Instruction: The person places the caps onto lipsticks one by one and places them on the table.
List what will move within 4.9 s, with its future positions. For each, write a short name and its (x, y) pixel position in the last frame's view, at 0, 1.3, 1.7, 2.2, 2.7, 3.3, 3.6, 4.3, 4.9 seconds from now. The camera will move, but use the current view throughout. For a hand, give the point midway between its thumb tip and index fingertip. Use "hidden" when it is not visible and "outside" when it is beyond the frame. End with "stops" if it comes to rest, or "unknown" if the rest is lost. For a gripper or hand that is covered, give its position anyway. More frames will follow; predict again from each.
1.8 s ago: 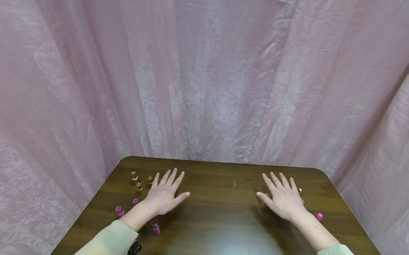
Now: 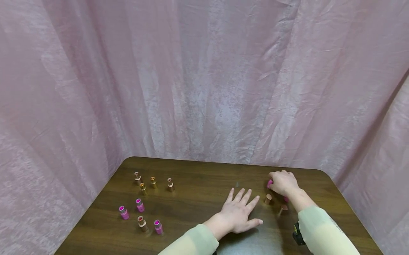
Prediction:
pink lipstick cap: (270, 184) (257, 190) (254, 200) (251, 207) (247, 213) (250, 210) (251, 205) (245, 201) (230, 201)
pink lipstick base: (124, 212) (124, 212) (124, 212) (124, 212) (125, 212) (127, 201) (143, 193) (186, 193) (207, 201)
left hand: (258, 208) (195, 191) (139, 183) (126, 207) (127, 214) (128, 203) (145, 195) (186, 196) (206, 202)
right hand: (268, 184) (255, 190) (253, 199) (248, 208) (245, 213) (247, 210) (249, 205) (242, 202) (227, 202)

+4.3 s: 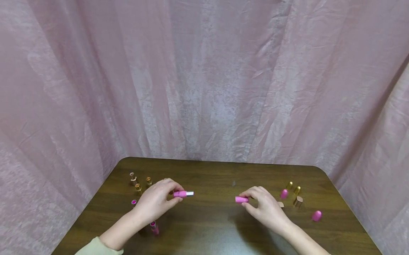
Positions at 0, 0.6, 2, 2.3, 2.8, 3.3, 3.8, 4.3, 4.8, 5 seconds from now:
pink lipstick cap: (242, 200) (226, 200) (223, 205) (224, 205) (224, 204) (225, 203) (225, 203) (224, 196) (231, 193) (235, 192)
pink lipstick base: (181, 194) (203, 201) (211, 204) (211, 204) (212, 203) (213, 203) (213, 203) (217, 203) (230, 199) (233, 198)
left hand: (182, 196) (202, 202) (211, 205) (211, 205) (212, 204) (213, 204) (213, 205) (217, 205) (228, 201) (232, 199)
right hand: (239, 201) (224, 202) (220, 206) (220, 206) (221, 206) (220, 205) (220, 204) (220, 194) (236, 199) (246, 207)

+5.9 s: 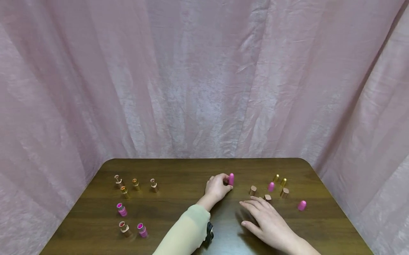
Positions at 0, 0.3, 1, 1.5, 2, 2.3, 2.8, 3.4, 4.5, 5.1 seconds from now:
pink lipstick cap: (271, 186) (271, 186) (271, 186) (271, 186) (271, 186) (269, 187) (269, 187) (265, 179) (243, 196) (240, 200)
left hand: (229, 183) (226, 180) (225, 191) (207, 211) (231, 221) (251, 220) (258, 216) (248, 214) (153, 183) (115, 199)
right hand: (239, 212) (243, 208) (253, 199) (250, 212) (266, 184) (268, 186) (268, 187) (261, 180) (238, 197) (236, 201)

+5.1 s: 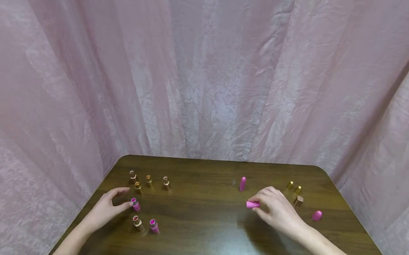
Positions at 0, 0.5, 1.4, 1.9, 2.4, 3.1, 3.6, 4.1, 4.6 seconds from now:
pink lipstick cap: (253, 205) (251, 210) (251, 212) (251, 211) (251, 203) (237, 194) (231, 194) (228, 195) (227, 196)
pink lipstick base: (135, 205) (135, 204) (133, 197) (144, 182) (169, 184) (201, 189) (210, 193) (213, 194) (215, 195)
left hand: (130, 194) (137, 204) (134, 199) (143, 185) (169, 187) (199, 191) (208, 195) (211, 196) (213, 197)
right hand: (248, 205) (246, 210) (247, 213) (247, 210) (246, 202) (233, 195) (227, 195) (224, 197) (222, 197)

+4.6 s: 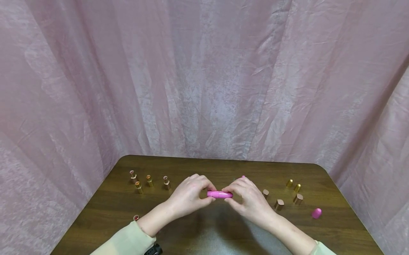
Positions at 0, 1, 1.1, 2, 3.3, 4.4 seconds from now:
pink lipstick cap: (226, 195) (227, 196) (227, 197) (239, 176) (233, 180) (233, 179)
pink lipstick base: (214, 194) (215, 195) (215, 195) (233, 180) (232, 186) (232, 185)
left hand: (212, 196) (214, 196) (214, 196) (232, 182) (230, 183) (239, 180)
right hand: (222, 196) (222, 197) (222, 197) (243, 180) (251, 211) (283, 198)

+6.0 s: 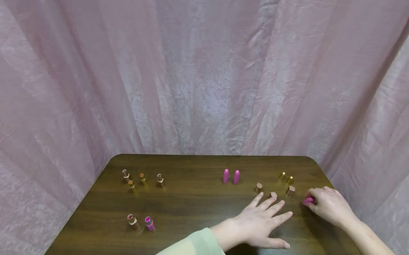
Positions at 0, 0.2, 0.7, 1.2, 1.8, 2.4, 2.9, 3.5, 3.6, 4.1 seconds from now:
pink lipstick cap: (308, 201) (303, 198) (277, 200) (254, 211) (251, 217) (251, 217) (253, 217) (251, 219) (251, 218) (250, 203)
pink lipstick base: (150, 224) (150, 224) (150, 224) (150, 224) (154, 222) (204, 212) (206, 210) (206, 211) (205, 211) (199, 201)
left hand: (288, 229) (275, 221) (214, 204) (156, 216) (152, 220) (199, 211) (204, 210) (205, 214) (204, 213) (197, 203)
right hand: (302, 203) (298, 201) (273, 200) (250, 211) (246, 217) (247, 216) (248, 217) (247, 218) (247, 218) (246, 204)

